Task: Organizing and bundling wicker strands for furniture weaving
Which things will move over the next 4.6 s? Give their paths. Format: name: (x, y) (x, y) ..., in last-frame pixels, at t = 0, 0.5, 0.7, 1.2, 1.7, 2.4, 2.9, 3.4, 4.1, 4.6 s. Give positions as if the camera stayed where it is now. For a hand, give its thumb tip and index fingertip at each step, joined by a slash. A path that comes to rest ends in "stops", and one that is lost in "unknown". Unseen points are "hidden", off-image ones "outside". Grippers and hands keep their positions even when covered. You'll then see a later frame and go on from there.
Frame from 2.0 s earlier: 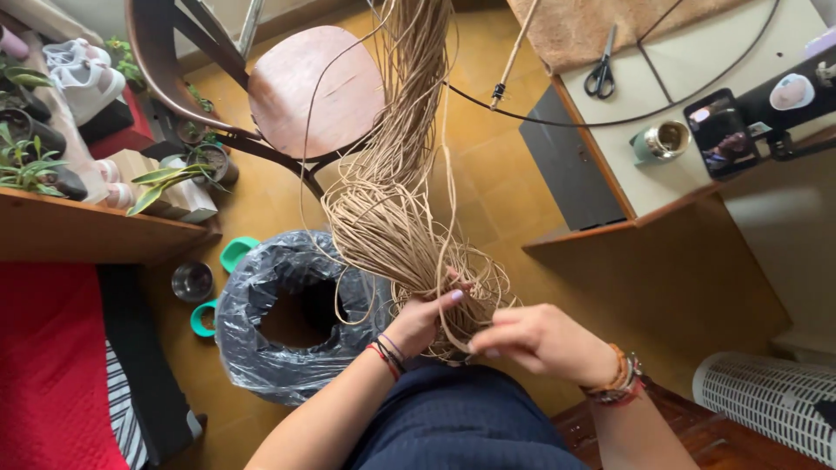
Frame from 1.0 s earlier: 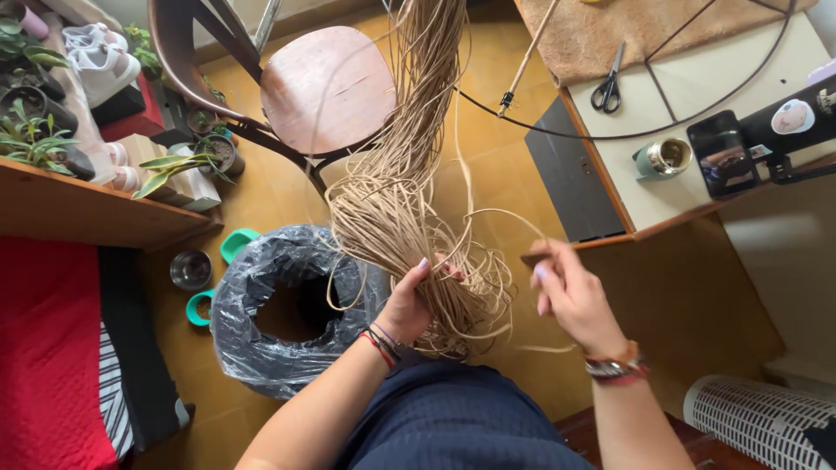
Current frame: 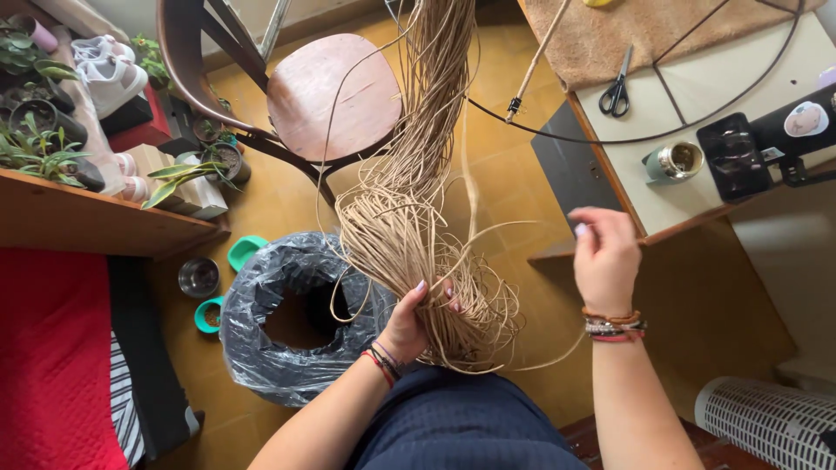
bundle of tan wicker strands: (395, 238) (399, 235) (400, 234) (396, 235) (395, 232) (380, 206) (372, 199) (380, 218) stops
left hand: (422, 284)/(449, 294) (437, 293)/(457, 301) (441, 292)/(458, 299) (439, 292)/(458, 301) (433, 286)/(453, 297) (383, 221)/(429, 231) (409, 229)/(427, 227) (423, 281)/(433, 273) (408, 265)/(437, 276) (424, 270)/(440, 274)
right hand: (584, 226)/(577, 214) (488, 236)/(485, 243) (505, 221)/(498, 229) (487, 226)/(481, 225) (474, 246)/(482, 219) (536, 291)/(530, 306) (530, 300)/(526, 315) (485, 242)/(468, 229) (458, 251)/(466, 258) (435, 208)/(421, 209)

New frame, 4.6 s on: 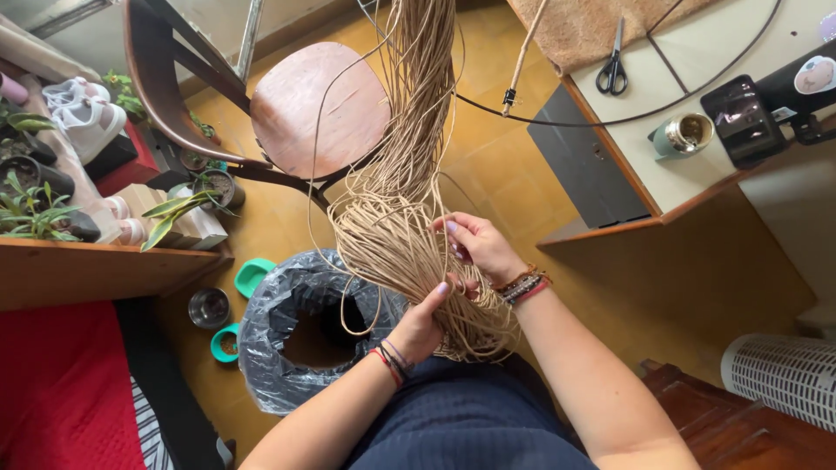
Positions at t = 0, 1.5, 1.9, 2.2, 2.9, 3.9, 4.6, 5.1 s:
bundle of tan wicker strands: (392, 242) (388, 236) (383, 229) (385, 227) (364, 191) (360, 213) (392, 168) (411, 118)
left hand: (448, 288)/(464, 289) (431, 265)/(455, 270) (436, 258)/(452, 257) (462, 270)/(460, 255) (392, 197)/(404, 188) (389, 257)/(405, 244) (407, 164)/(456, 156) (408, 212)/(382, 163)
right hand: (450, 221)/(435, 224) (463, 245)/(464, 237) (480, 224)/(478, 226) (489, 236)/(478, 244) (570, 283)/(553, 288) (548, 278)/(566, 241) (482, 296)/(485, 238) (440, 238)/(457, 204)

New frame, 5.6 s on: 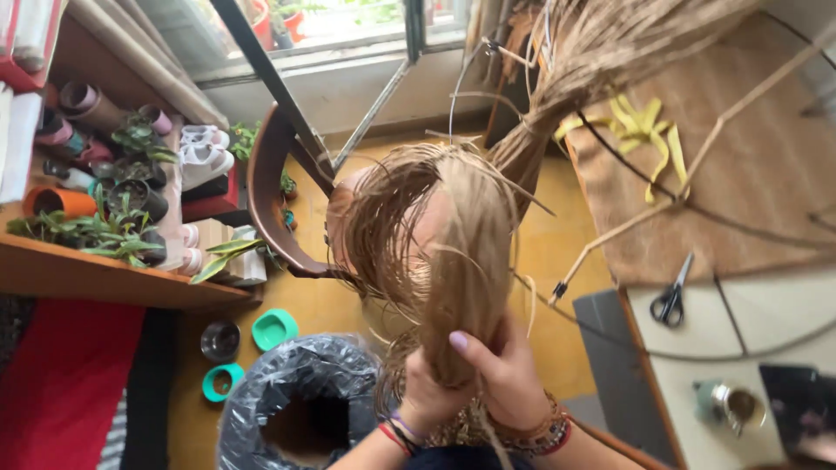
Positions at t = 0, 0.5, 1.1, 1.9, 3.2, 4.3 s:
bundle of tan wicker strands: (457, 228) (441, 123) (405, 67) (427, 52) (435, 35) (448, 38)
left hand: (479, 369)/(455, 333) (475, 185)/(459, 179) (409, 85)/(411, 75) (425, 45)/(430, 22) (445, 19)/outside (447, 81)/(449, 63)
right hand: (453, 338)/(467, 295) (445, 332)/(473, 257) (402, 212)/(426, 159) (486, 149)/(516, 152) (486, 102)/(512, 98) (426, 83)/(451, 78)

